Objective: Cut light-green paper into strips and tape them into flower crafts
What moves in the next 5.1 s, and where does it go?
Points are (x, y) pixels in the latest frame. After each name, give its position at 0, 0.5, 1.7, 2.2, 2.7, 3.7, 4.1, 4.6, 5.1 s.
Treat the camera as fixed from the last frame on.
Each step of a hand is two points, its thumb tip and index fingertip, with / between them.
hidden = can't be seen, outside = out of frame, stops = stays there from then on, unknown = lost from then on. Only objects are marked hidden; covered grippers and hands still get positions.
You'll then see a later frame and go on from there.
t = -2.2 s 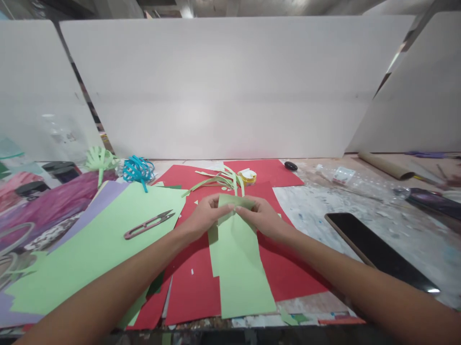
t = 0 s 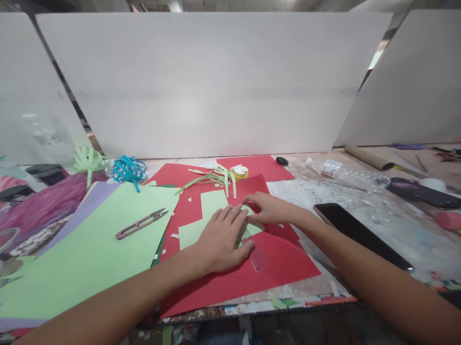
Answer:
long light-green paper sheet: (216, 230) (216, 229) (213, 231) (215, 230) (214, 231) (213, 230) (208, 230) (205, 239) (205, 239)
clear pink-tinted ruler: (252, 249) (243, 247) stops
pink thread snips: (141, 223) (141, 223) (141, 223) (141, 223) (141, 223) (141, 223) (141, 223) (141, 223) (153, 216)
small light-green paper rectangle: hidden hidden hidden hidden hidden hidden (248, 219) (220, 196) (233, 201)
left hand: (252, 240)/(249, 214) (247, 254)/(245, 225) (247, 251)/(243, 225) (246, 252)/(242, 229) (245, 252)/(243, 228) (247, 251)/(238, 231) (247, 252)/(238, 231) (229, 201)/(222, 210) (147, 223)/(144, 222)
right hand: (249, 218)/(246, 208) (248, 214)/(245, 210) (241, 212)/(239, 207) (245, 210)/(247, 212) (244, 209)/(239, 202) (247, 220)/(240, 206) (250, 231)/(245, 215) (227, 213)/(224, 206) (229, 209)/(226, 202)

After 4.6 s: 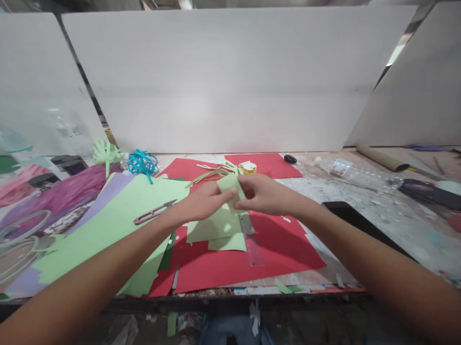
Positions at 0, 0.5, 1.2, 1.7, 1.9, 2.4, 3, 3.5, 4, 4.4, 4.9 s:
pink thread snips: (155, 212) (166, 205) (245, 191) (259, 186) (255, 186) (254, 191) (258, 189) (256, 189) (269, 180) stops
small light-green paper rectangle: (232, 188) (243, 194) (240, 190) (234, 203) (239, 212) (231, 205) (241, 203) (237, 201) (243, 193) stops
blue paper-strip flower: (142, 163) (142, 163) (142, 163) (142, 163) (142, 163) (142, 163) (142, 163) (142, 163) (145, 153) (146, 145) (173, 158)
left hand: (241, 192)/(233, 201) (161, 212)/(158, 211) (247, 184)/(242, 202) (236, 197)/(229, 212) (241, 207)/(235, 219) (236, 207)/(238, 209) (245, 204)/(240, 209) (246, 203)/(243, 214) unknown
right hand: (238, 204)/(235, 198) (239, 201)/(235, 195) (245, 181)/(231, 192) (247, 189)/(260, 196) (244, 192)/(246, 194) (246, 193)/(248, 201) (242, 198)/(254, 204) (241, 198)/(251, 205) (250, 188)/(261, 194) (250, 190)/(260, 196) (251, 187)/(264, 194)

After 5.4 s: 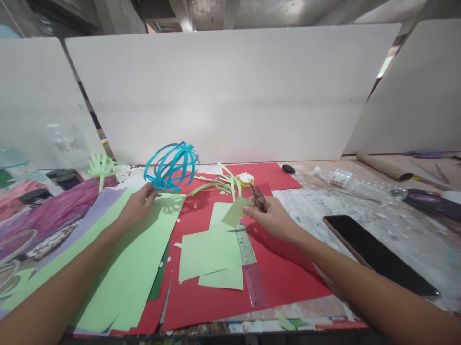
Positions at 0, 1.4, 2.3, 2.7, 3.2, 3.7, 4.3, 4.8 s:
pink thread snips: (259, 199) (241, 210) stops
small light-green paper rectangle: (236, 212) (230, 209) (230, 212) (231, 212) (232, 211) (231, 209) (228, 206) (228, 206)
blue paper-strip flower: (171, 167) (149, 180) stops
left hand: (157, 191)/(159, 191) (233, 209)/(234, 215) (236, 215)/(231, 223) (235, 214)/(234, 219) (237, 213)/(233, 222) (234, 209)/(236, 215) (229, 205)/(229, 217) (230, 208)/(227, 223)
right hand: (244, 207)/(259, 214) (245, 209)/(248, 226) stops

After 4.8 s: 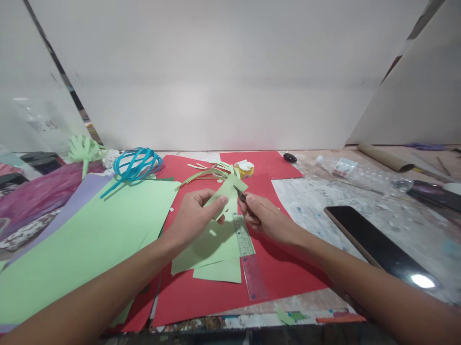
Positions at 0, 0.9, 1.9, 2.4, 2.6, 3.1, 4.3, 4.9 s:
small light-green paper rectangle: (225, 196) (221, 193) (213, 190) (215, 193) (215, 186) (216, 187) (222, 184) (227, 186)
left hand: (228, 197)/(224, 214) (223, 191)/(220, 201) (221, 189)/(215, 202) (231, 199)/(227, 203) (228, 196)/(222, 207) stops

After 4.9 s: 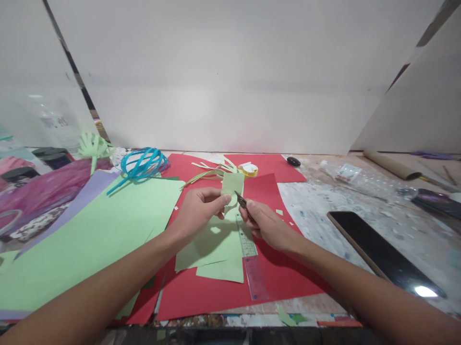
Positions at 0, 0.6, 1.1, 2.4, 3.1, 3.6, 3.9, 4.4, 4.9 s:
pink thread snips: (243, 203) (242, 204) (242, 203) (241, 206) (240, 207) (250, 215) stops
small light-green paper rectangle: (233, 187) (237, 186) (239, 187) (242, 198) (241, 198) stops
right hand: (246, 200)/(250, 222) (246, 201)/(247, 224) (246, 201)/(249, 223) (244, 203)/(248, 225) (242, 201)/(238, 214) (243, 202)/(242, 213) (243, 203)/(244, 216) (242, 204)/(246, 218) (243, 202)/(249, 219)

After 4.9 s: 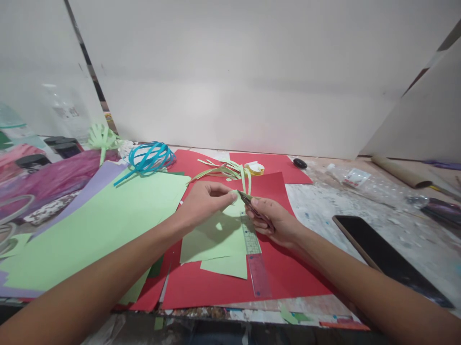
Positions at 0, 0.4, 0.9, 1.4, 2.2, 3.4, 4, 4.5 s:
pink thread snips: (256, 212) (256, 211) (256, 211) (256, 212) (259, 195) (266, 211) stops
small light-green paper rectangle: (246, 196) hidden hidden hidden (239, 189) (272, 190) (278, 206) (278, 206)
small light-green paper disc: hidden hidden hidden hidden hidden (231, 189) (232, 197) (235, 206)
left hand: (240, 195)/(236, 201) (238, 193)/(235, 199) (237, 192)/(234, 198) (238, 194)/(234, 200) (229, 183)/(231, 198) (236, 188)/(228, 202) (238, 195)/(231, 206) (240, 207)/(237, 213)
right hand: (250, 199)/(255, 216) (250, 200)/(254, 216) (250, 199)/(254, 216) (250, 200)/(255, 217) (255, 197)/(254, 196) (272, 190)/(271, 187) (276, 189)/(269, 188) (245, 181)/(253, 187)

